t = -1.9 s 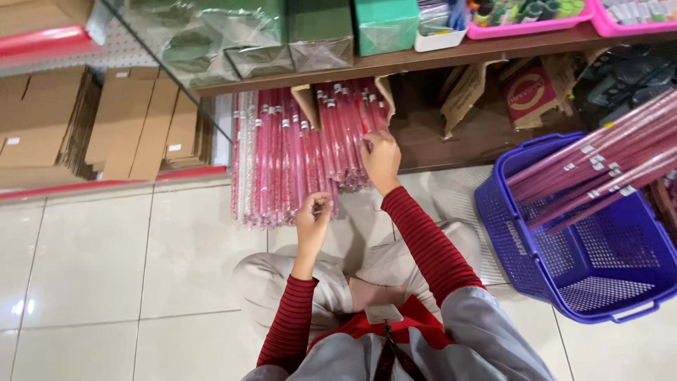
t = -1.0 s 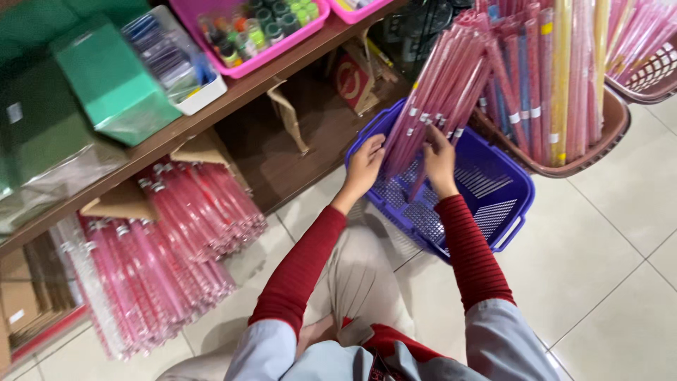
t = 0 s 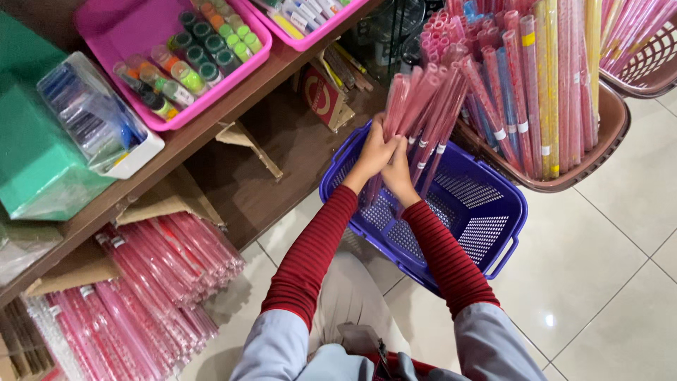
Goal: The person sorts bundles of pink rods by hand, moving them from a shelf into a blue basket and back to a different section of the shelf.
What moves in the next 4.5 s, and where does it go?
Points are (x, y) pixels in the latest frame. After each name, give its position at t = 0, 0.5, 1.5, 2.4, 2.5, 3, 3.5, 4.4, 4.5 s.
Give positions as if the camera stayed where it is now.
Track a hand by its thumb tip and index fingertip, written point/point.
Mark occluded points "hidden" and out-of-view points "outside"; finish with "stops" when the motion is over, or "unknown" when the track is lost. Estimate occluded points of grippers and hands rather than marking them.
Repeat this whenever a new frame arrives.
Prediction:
bundle of pink rods: (402, 122) (380, 180) (269, 209) outside outside outside outside outside outside
pink rod with white label: hidden hidden hidden hidden hidden hidden (106, 328) (146, 246) (149, 243)
left hand: (400, 136)/(392, 113) (393, 194)/(367, 173) (290, 276)/(253, 230) (126, 378)/(109, 374) (122, 378)/(99, 375) outside outside (133, 374)/(115, 374) outside
right hand: (375, 156)/(395, 129) (361, 200)/(374, 163) (207, 301)/(205, 269) outside/(155, 374) outside/(164, 374) (187, 378)/(174, 365) (228, 324)/(217, 316) (182, 273)/(179, 259) (173, 271)/(171, 261)

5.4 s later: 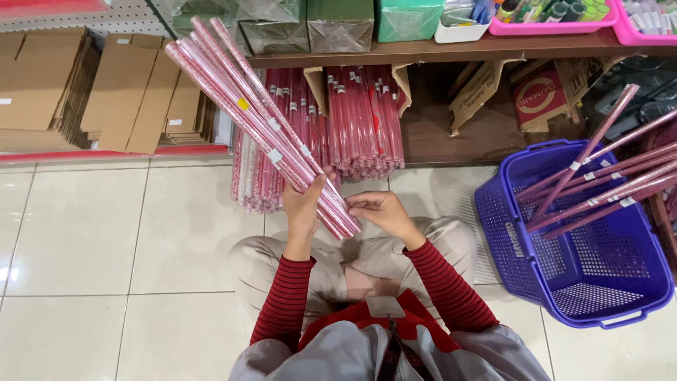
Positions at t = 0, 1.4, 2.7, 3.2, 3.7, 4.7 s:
bundle of pink rods: (264, 138) (273, 144) (276, 136) (277, 150) (271, 147) (277, 146)
pink rod with white label: (284, 122) (370, 110) hidden hidden hidden hidden
pink rod with white label: hidden hidden (294, 114) (352, 152) (399, 137) (380, 109)
left hand: (326, 176)/(309, 163) (333, 183)/(307, 163) (340, 172)/(313, 154) (325, 184)/(314, 171) stops
right hand: (349, 213)/(345, 199) (379, 144)/(378, 138) (353, 202)/(350, 188) (400, 216)/(396, 203) (424, 188)/(423, 178) (384, 128)/(383, 119)

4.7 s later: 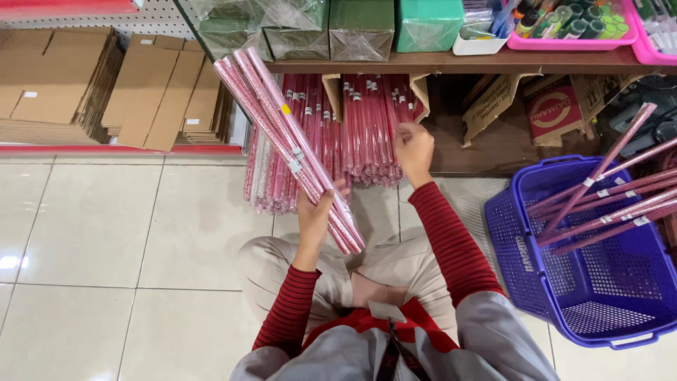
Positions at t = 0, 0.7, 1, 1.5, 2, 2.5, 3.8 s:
bundle of pink rods: (292, 151) (297, 157) (299, 157) (289, 162) (280, 169) (289, 168) (293, 162)
pink rod with yellow sticker: hidden (309, 144) (317, 146) (363, 170) (388, 183) (390, 139) hidden
left hand: (333, 190)/(318, 174) (342, 189)/(326, 173) (345, 192)/(331, 175) (329, 193)/(314, 179) (318, 197)/(306, 189) (323, 193)/(314, 186) (330, 192)/(323, 186)
right hand: (397, 137)/(396, 129) (356, 213)/(354, 201) (355, 214)/(354, 203) (398, 222)/(396, 215) (427, 225)/(427, 220) (392, 171)/(396, 166) (356, 226)/(353, 213)

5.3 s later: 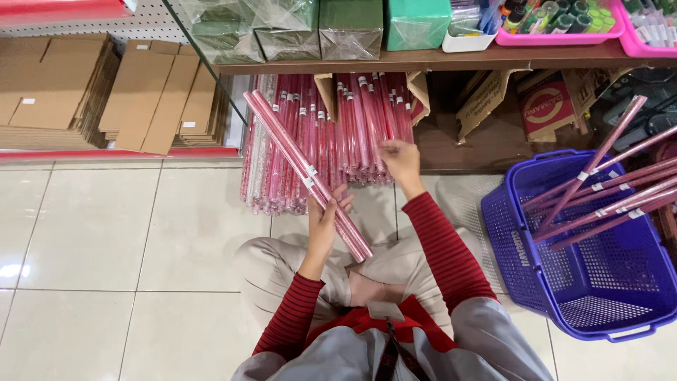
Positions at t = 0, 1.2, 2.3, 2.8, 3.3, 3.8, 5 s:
bundle of pink rods: (308, 176) (291, 161) hidden hidden hidden hidden hidden
pink rod with white label: hidden hidden (412, 153) (371, 123) (367, 120) hidden hidden
pink rod with white label: hidden hidden (281, 164) (296, 163) (298, 163) (296, 160) (382, 134)
left hand: (332, 198)/(323, 184) (329, 187)/(308, 170) (330, 189)/(325, 181) (330, 194)/(328, 189) (332, 193)/(328, 188) stops
right hand: (378, 153)/(377, 145) (358, 220)/(353, 207) (462, 210)/(461, 202) (375, 155)/(378, 144) (364, 138)/(366, 135) (361, 205)/(358, 197) (396, 181)/(396, 179)

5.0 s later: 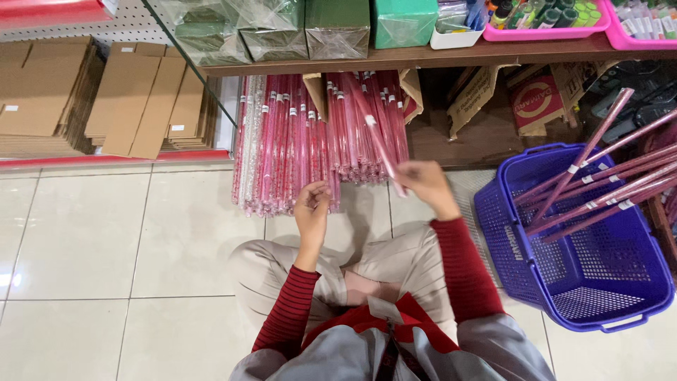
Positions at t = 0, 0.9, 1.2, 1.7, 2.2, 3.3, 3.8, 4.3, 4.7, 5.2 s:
pink rod with white label: (374, 132) (369, 115) hidden hidden hidden hidden hidden hidden hidden hidden
brown cardboard divider: (411, 90) (411, 90) (411, 90) (411, 90) (411, 90) (387, 88) stops
left hand: (327, 192)/(322, 183) (345, 162)/(344, 147) (342, 161)/(342, 145) (348, 159)/(352, 140) (387, 184)/(398, 152) (384, 167)/(387, 156) (389, 169)/(390, 163) (390, 167)/(387, 161) (351, 161)/(333, 137) (358, 170)/(350, 136)
right hand: (390, 179)/(390, 177) (368, 146)/(364, 140) (400, 143)/(410, 144) (385, 146)/(393, 125) (387, 140)/(387, 127) (385, 108)/(384, 105) (383, 119)/(379, 109) (385, 138)/(387, 110) (390, 141)/(392, 115) (389, 136)/(393, 115)

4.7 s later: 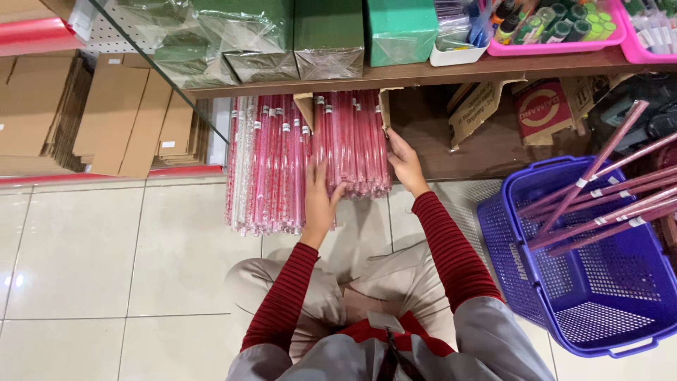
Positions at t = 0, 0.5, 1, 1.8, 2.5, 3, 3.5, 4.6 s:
left hand: (346, 182)/(327, 157) (355, 188)/(345, 154) (349, 190)/(345, 154) (358, 194)/(353, 152) (360, 193)/(357, 159) (361, 198)/(362, 169) (360, 204)/(362, 178) (365, 206)/(366, 181)
right hand: (388, 156)/(389, 129) (386, 151)/(390, 128) (369, 190)/(387, 132) (394, 138)/(394, 125) (388, 149)/(390, 130) (396, 148)/(397, 132) (401, 149)/(400, 133) (400, 138)/(396, 123)

